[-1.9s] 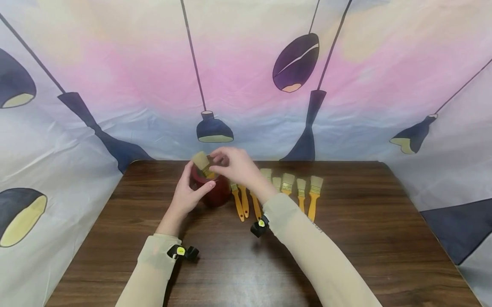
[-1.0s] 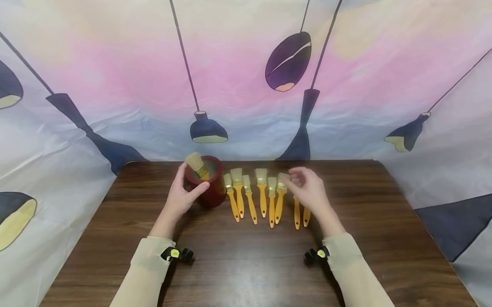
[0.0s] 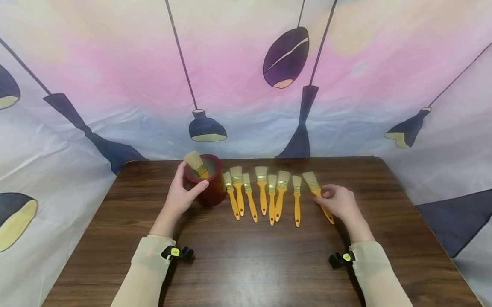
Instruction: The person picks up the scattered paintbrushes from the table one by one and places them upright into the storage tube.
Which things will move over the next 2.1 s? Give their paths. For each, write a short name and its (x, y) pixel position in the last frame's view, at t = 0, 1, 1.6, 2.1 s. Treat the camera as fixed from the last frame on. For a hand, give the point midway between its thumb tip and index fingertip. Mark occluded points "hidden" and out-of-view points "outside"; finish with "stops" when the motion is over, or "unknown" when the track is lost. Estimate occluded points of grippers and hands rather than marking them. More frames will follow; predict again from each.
wide yellow-handled paintbrush: (318, 196) (320, 179) (277, 140) (210, 124)
right hand: (313, 193) (313, 177) (277, 140) (215, 127)

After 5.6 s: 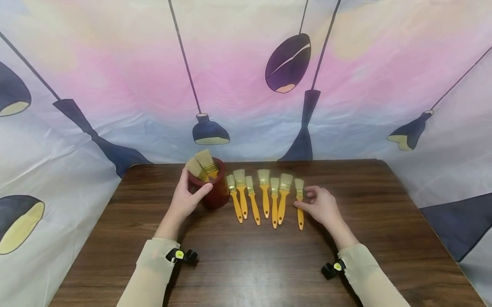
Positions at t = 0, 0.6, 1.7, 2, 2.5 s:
narrow yellow-handled paintbrush: (300, 203) (306, 204) (305, 182) (295, 163) (248, 136)
right hand: (295, 197) (298, 199) (298, 178) (287, 162) (244, 132)

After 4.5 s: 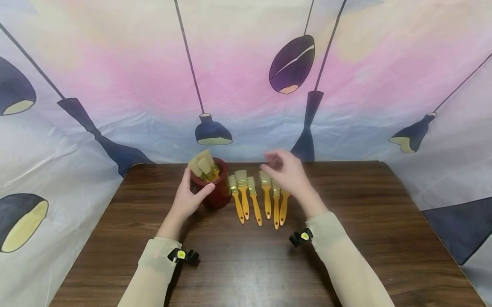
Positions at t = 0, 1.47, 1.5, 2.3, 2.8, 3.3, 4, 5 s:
wide yellow-handled paintbrush: (284, 205) (285, 198) (285, 198) (295, 199) (296, 194) (299, 186) (300, 181) (261, 135)
right hand: (256, 162) (283, 192) (283, 193) (289, 196) (290, 192) (293, 184) (293, 179) (250, 134)

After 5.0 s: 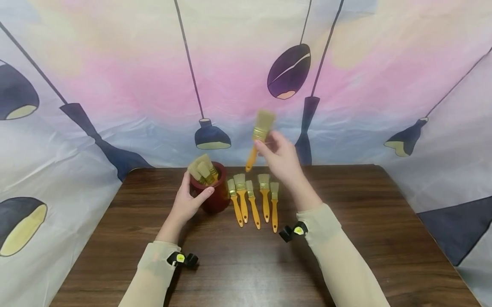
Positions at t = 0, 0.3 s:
wide yellow-handled paintbrush: (259, 139) (234, 132)
right hand: (249, 138) (224, 131)

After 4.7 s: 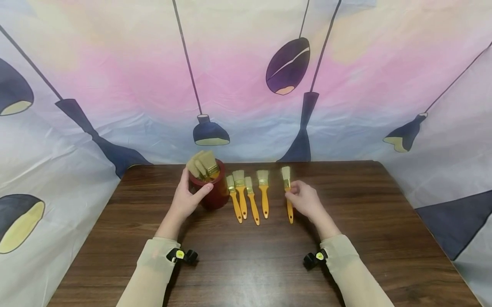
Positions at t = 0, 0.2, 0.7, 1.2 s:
narrow yellow-handled paintbrush: (288, 194) (288, 189) (276, 159) (234, 131)
right hand: (282, 191) (283, 187) (265, 158) (228, 133)

